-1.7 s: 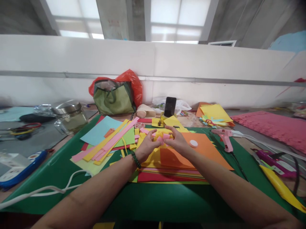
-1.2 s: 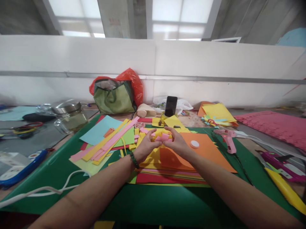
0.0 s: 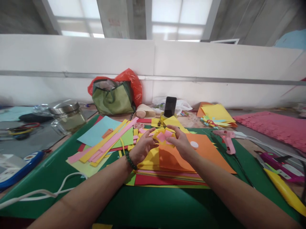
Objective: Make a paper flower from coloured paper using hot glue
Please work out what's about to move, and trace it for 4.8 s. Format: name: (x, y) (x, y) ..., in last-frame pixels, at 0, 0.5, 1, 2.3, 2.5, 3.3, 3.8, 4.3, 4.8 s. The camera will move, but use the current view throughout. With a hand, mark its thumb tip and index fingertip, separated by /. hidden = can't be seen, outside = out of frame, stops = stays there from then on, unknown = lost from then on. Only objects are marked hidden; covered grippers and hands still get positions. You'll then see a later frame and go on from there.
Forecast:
yellow and pink paper flower: (163, 135) (162, 137) (163, 141) (158, 138) (160, 139) (162, 146) (163, 144) (161, 144) (160, 141)
left hand: (156, 143)/(157, 128) (164, 141)/(165, 140) (163, 141)/(160, 143) (158, 136)/(153, 138) (160, 139)/(154, 141) (162, 143)/(159, 146) (163, 140)/(159, 144) (161, 142)/(156, 144) (161, 140)/(156, 142)
right hand: (166, 138)/(166, 127) (162, 140)/(164, 129) (164, 139)/(164, 128) (184, 119)/(175, 126) (179, 122)/(171, 129) (166, 139)/(166, 131) (167, 142)/(164, 131) (174, 127)/(175, 123) (168, 135)/(170, 139)

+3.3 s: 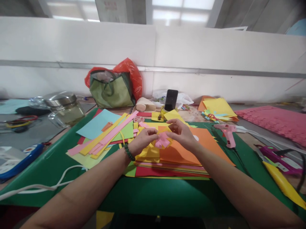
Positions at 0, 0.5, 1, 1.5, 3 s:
right hand: (167, 132)/(167, 125) (167, 135)/(164, 124) (175, 120)/(176, 116) (168, 128)/(171, 132) (175, 123)/(173, 125)

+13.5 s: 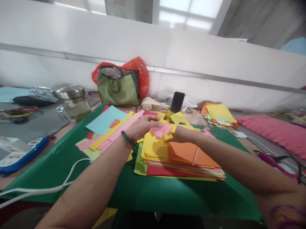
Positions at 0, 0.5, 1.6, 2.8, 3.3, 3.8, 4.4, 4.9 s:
yellow and pink paper flower: (163, 130) (167, 138) stops
left hand: (166, 127)/(161, 123) (170, 136)/(166, 133) (172, 138)/(168, 135) (173, 138)/(168, 135) (173, 137)/(168, 136) (173, 137)/(168, 136) (172, 138)/(168, 136) (170, 136)/(167, 137)
right hand: (167, 138)/(166, 137) (173, 128)/(177, 125) (172, 132)/(175, 131) (173, 132)/(177, 132) (174, 133)/(177, 132) (173, 135)/(170, 127) (174, 135)/(170, 128) (172, 129)/(171, 128)

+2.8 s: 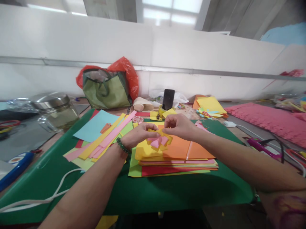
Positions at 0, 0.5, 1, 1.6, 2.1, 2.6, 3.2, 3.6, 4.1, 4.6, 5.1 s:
yellow and pink paper flower: (160, 139) (160, 139) (160, 139) (160, 138) (159, 139) (158, 136) (162, 129) (163, 135) stops
left hand: (163, 136)/(159, 134) (163, 136)/(159, 135) (163, 136)/(159, 135) (162, 137)/(159, 135) (161, 135)/(158, 137) (159, 130)/(156, 130) (162, 127)/(161, 125) (160, 126)/(159, 124) (162, 126)/(158, 126) (162, 128)/(160, 129) (161, 129)/(157, 131)
right hand: (163, 131)/(166, 130) (164, 131)/(167, 130) (163, 134)/(160, 126) (164, 133)/(160, 127) (162, 128)/(161, 127) (179, 117)/(175, 116) (163, 129)/(162, 114) (164, 133)/(158, 120) (164, 134)/(156, 121) (165, 137)/(155, 122) (165, 136)/(156, 119)

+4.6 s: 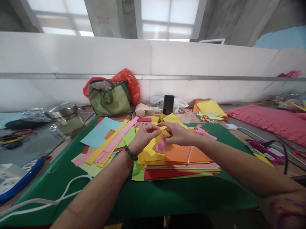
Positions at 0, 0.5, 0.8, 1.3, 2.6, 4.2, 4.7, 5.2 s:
yellow and pink paper flower: (163, 142) (163, 140) (163, 140) (162, 137) (163, 130) (151, 124) (157, 129) (163, 137)
pink hot glue gun: (204, 132) (204, 132) (204, 132) (204, 132) (204, 132) (204, 132) (202, 131) (245, 118)
left hand: (163, 132)/(161, 133) (162, 133)/(158, 135) (164, 130)/(157, 132) (163, 128)/(155, 133) (162, 134)/(159, 134) (153, 122)/(149, 123) (158, 127)/(154, 128) (165, 134)/(160, 141)
right hand: (166, 141)/(156, 127) (166, 139)/(157, 123) (166, 138)/(158, 122) (165, 136)/(158, 120) (166, 130)/(161, 117) (230, 127)/(232, 131) (205, 136)/(204, 133) (226, 117)/(232, 123)

